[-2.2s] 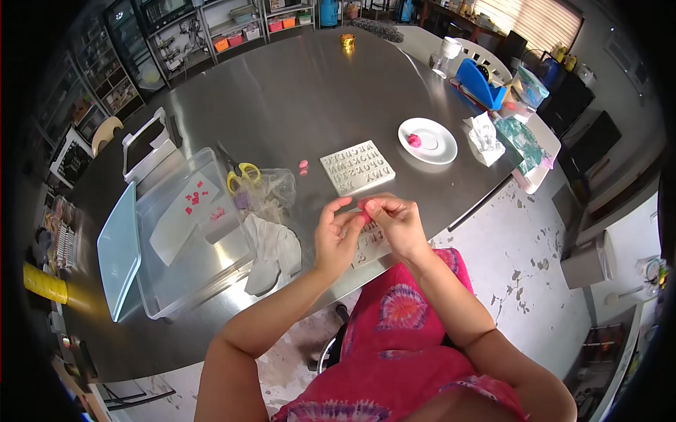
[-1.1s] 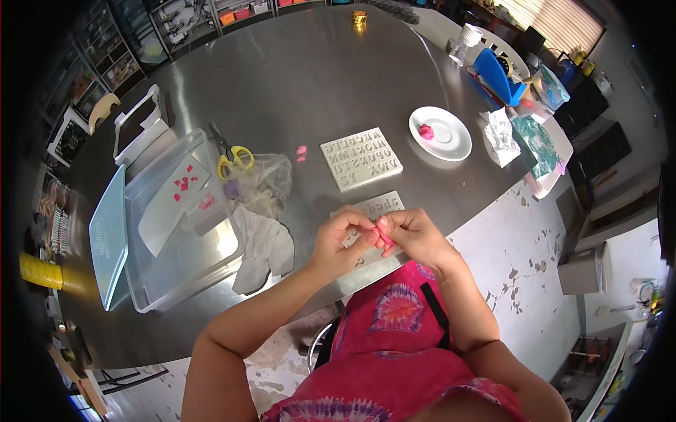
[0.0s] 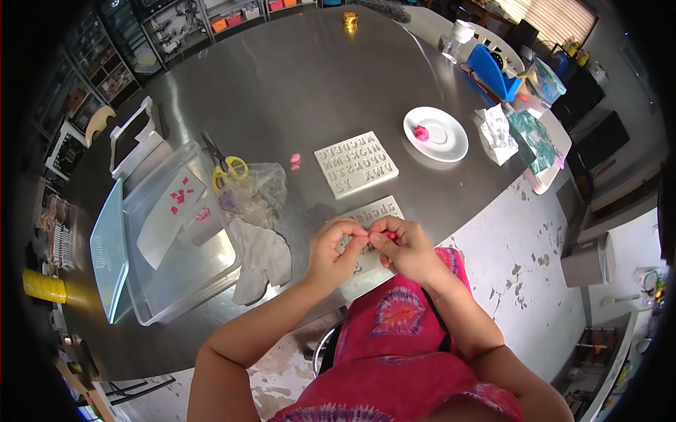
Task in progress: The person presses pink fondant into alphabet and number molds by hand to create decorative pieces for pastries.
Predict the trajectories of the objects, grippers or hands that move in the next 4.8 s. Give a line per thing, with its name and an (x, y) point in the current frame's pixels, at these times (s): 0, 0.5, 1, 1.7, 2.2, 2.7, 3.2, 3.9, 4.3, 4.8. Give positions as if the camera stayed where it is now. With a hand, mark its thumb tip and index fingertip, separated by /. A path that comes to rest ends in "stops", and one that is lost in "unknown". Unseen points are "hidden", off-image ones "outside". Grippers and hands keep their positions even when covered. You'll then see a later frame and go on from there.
pink fondant piece: (386, 236) (375, 232) (378, 227) (352, 231) (355, 235) (365, 245) (360, 252) (362, 251) (360, 251) (342, 249)
left hand: (366, 239)/(363, 233) (360, 234)/(358, 228) (355, 229)/(353, 220) (337, 239)/(339, 236) (340, 237)/(339, 234) (338, 235)/(337, 233) (336, 236)/(334, 234) (337, 244)/(335, 242) (369, 267)/(345, 253) (341, 257)/(334, 249)
right hand: (370, 236)/(369, 240) (365, 231)/(363, 228) (365, 227)/(363, 224) (353, 232)/(350, 229) (357, 241)/(353, 237) (357, 233)/(360, 231) stops

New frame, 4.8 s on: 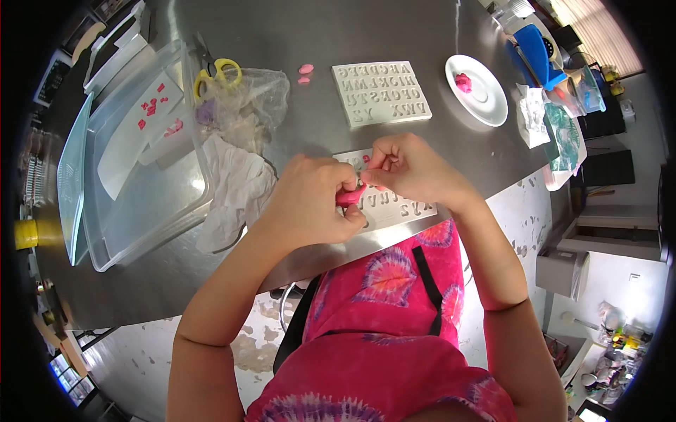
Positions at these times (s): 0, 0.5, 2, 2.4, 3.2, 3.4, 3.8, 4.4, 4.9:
pink fondant piece: (350, 196) (348, 191) (351, 170) (357, 167) (368, 174) (373, 178) (372, 171) (369, 161) (367, 162)
left hand: (347, 207)/(340, 196) (349, 203)/(345, 192) (354, 187)/(354, 155) (353, 184)/(344, 142) (357, 188)/(343, 146) (357, 190)/(342, 146) (353, 183)/(343, 141) stops
right hand: (367, 177)/(379, 178) (371, 181)/(380, 180) (371, 185)/(377, 180) (373, 175)/(359, 148) (375, 183)/(360, 176) (376, 189)/(369, 183) (371, 184)/(367, 179) (370, 177)/(362, 175) (366, 174)/(359, 170)

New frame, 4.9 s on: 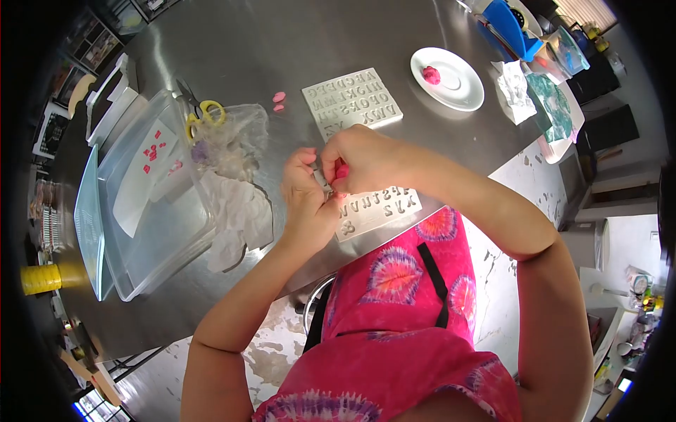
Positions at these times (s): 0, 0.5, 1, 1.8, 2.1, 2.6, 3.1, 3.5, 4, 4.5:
pink fondant piece: (342, 172) (350, 175) (348, 175) (358, 175) (361, 174) (358, 171) (356, 169) stops
right hand: (342, 184)/(336, 181) (351, 190)/(344, 191) (351, 184)/(343, 185) (359, 195)/(352, 188) (359, 187)/(352, 180) (349, 186)/(347, 179) (352, 187)/(348, 182) (343, 181)/(344, 172) stops

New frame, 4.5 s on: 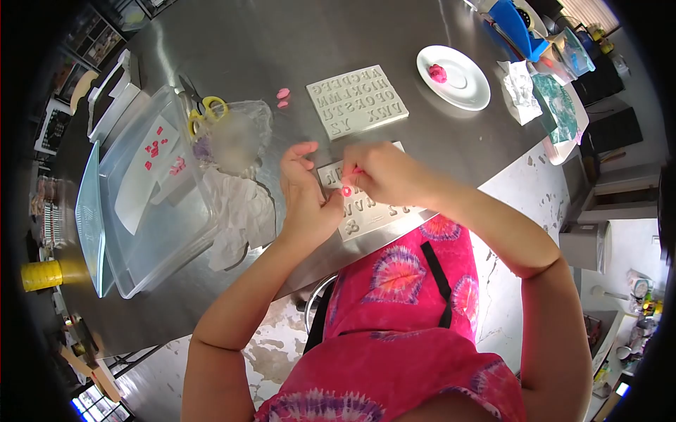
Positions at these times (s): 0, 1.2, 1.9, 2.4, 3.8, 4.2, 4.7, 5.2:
right hand: (350, 177)/(350, 173) (350, 184)/(350, 179) (348, 183)/(350, 180) (354, 182)/(358, 177) (347, 190)/(354, 184) (348, 191)/(355, 184) (346, 189)/(355, 184) (353, 186)/(357, 182)

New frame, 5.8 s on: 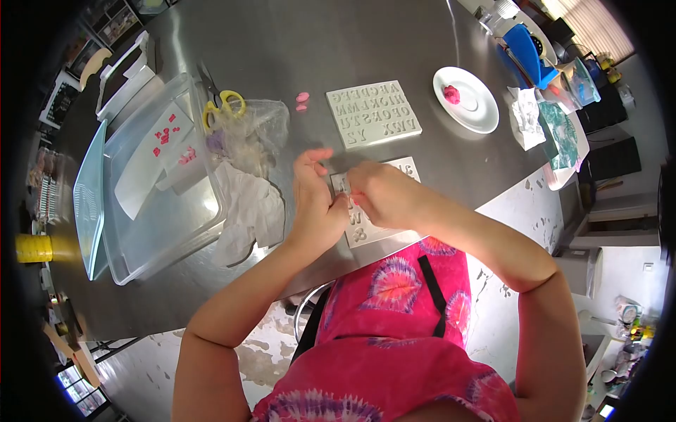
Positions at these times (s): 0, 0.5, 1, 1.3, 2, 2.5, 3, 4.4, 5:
right hand: (354, 196)/(359, 192) (360, 198)/(365, 197) (360, 201)/(366, 197) (368, 199)/(373, 195) (359, 196)/(366, 195) (369, 197)/(369, 193) (366, 198)/(370, 196) (360, 203)/(366, 201) (367, 201)/(378, 197)

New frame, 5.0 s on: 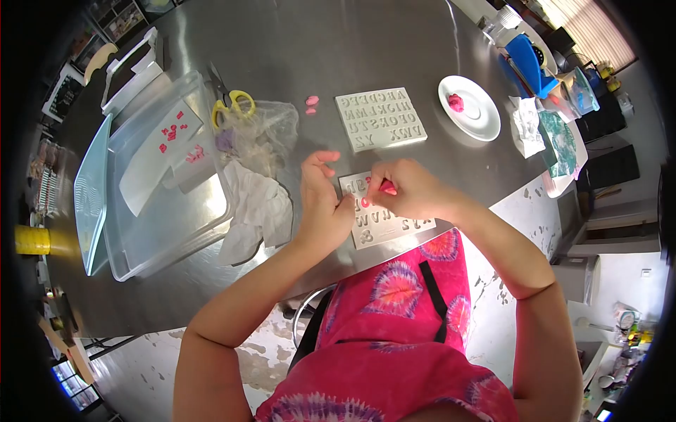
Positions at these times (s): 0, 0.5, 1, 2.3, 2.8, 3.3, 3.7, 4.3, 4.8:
pink fondant piece: (388, 187) (385, 183) (384, 189) hidden (386, 188) (385, 185) (436, 162) (443, 179) (447, 184)
left hand: (344, 196)/(331, 158) (349, 197)/(332, 157) (352, 199)/(339, 156) (347, 188)/(335, 155) (348, 191)/(333, 157) (356, 197)/(337, 157) (357, 198)/(344, 158) (348, 192)/(354, 163) (368, 185)/(371, 147)
right hand: (375, 203)/(386, 199) (369, 196)/(375, 192) (372, 198)/(377, 195) (363, 200)/(371, 200) (371, 201)/(378, 199) (366, 191)/(374, 188) (426, 140)/(424, 145) (443, 162)/(440, 163) (428, 178)/(428, 173)

